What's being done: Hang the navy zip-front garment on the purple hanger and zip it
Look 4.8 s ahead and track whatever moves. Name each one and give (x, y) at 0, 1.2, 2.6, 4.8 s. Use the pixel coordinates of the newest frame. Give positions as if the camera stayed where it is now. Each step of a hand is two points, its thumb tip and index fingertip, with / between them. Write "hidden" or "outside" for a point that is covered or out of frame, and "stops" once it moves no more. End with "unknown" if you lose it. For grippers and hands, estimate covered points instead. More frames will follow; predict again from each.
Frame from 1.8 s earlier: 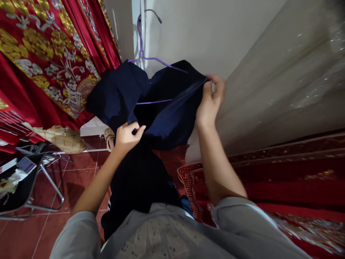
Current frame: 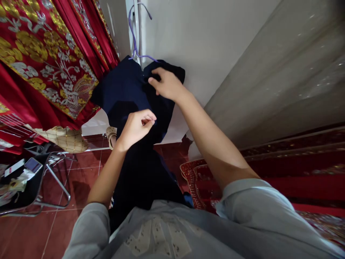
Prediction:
navy zip-front garment: (139, 104) (147, 106) (145, 113) (149, 119)
left hand: (152, 120)/(156, 121) (153, 69)/(144, 68) (107, 105)/(111, 106) (120, 125)/(112, 128)
right hand: (148, 79)/(152, 75) (157, 71)/(156, 94) (155, 124)/(158, 131) (172, 88)/(183, 92)

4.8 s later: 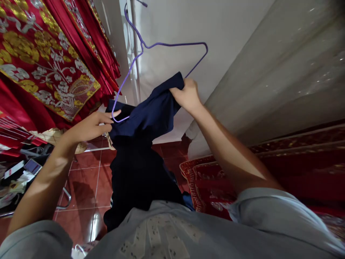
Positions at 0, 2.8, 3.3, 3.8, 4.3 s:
navy zip-front garment: (146, 119) (140, 92) (130, 96) (129, 106) (120, 136)
purple hanger: (147, 54) (112, 42) (116, 51) (106, 59) (101, 97)
left hand: (115, 125)/(108, 129) (89, 49)/(97, 43) (88, 54)/(101, 64) (94, 58)/(104, 70) (100, 108)/(106, 107)
right hand: (169, 87)/(180, 91) (191, 47)/(165, 40) (148, 64)/(132, 70) (126, 100)/(126, 108) (147, 106)/(144, 99)

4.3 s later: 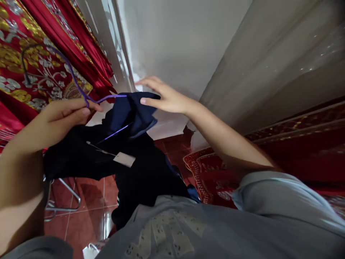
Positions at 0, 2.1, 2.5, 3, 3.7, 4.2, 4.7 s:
navy zip-front garment: (116, 137) (122, 105) (122, 106) (124, 104) (123, 105) (124, 106) (129, 106)
purple hanger: (91, 101) (126, 57) stops
left hand: (92, 112)/(99, 110) (134, 137)/(133, 139) (136, 135)/(135, 134) (140, 142)/(136, 145) (127, 135)/(126, 137) (130, 141)/(130, 142) (143, 137)/(143, 133)
right hand: (140, 104)/(138, 97) (144, 127)/(148, 139) (143, 129)/(147, 145) (140, 112)/(142, 109) (139, 144)/(141, 142) (142, 137)/(146, 147) (142, 134)/(146, 143)

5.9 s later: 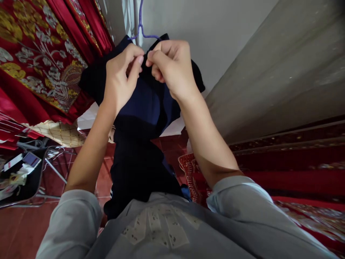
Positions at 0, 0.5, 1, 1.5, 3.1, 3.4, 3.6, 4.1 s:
navy zip-front garment: (141, 101) (140, 100) (131, 88) (140, 128) (139, 105) (140, 107) (135, 107) (132, 106)
left hand: (143, 57)/(145, 64) (145, 72)/(139, 79) unknown
right hand: (144, 51)/(152, 66) (141, 68)/(147, 82) (143, 105)/(145, 111) (145, 122)/(146, 118) (176, 79)/(189, 86) (173, 82)/(185, 89) (166, 83)/(179, 90) (167, 82)/(180, 90)

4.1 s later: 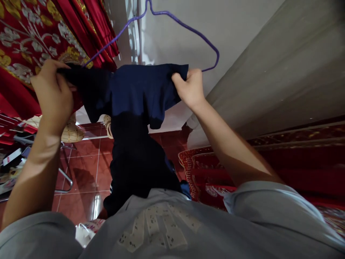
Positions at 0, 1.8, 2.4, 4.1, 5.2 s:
navy zip-front garment: (132, 99) (151, 76) (125, 112) (121, 84) (134, 85)
purple hanger: (150, 25) (150, 25) (79, 53) (133, 17) (133, 17)
left hand: (62, 78)/(71, 66) (86, 45)/(87, 31) (100, 84)/(108, 72) (138, 117)/(131, 112) (141, 126)/(143, 127)
right hand: (170, 73)/(184, 82) (227, 9)/(220, 34) (131, 141)/(126, 130) (141, 120)/(147, 133) (144, 105)/(148, 116)

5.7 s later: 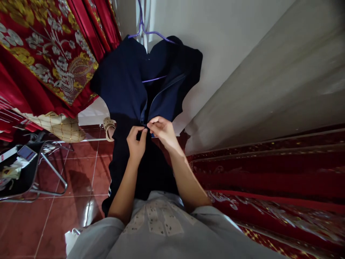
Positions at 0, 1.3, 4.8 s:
left hand: (145, 128)/(146, 130) (150, 131)/(151, 134) (103, 60)/(106, 54)
right hand: (145, 122)/(149, 125) (163, 57)/(163, 62) (187, 57)/(185, 54)

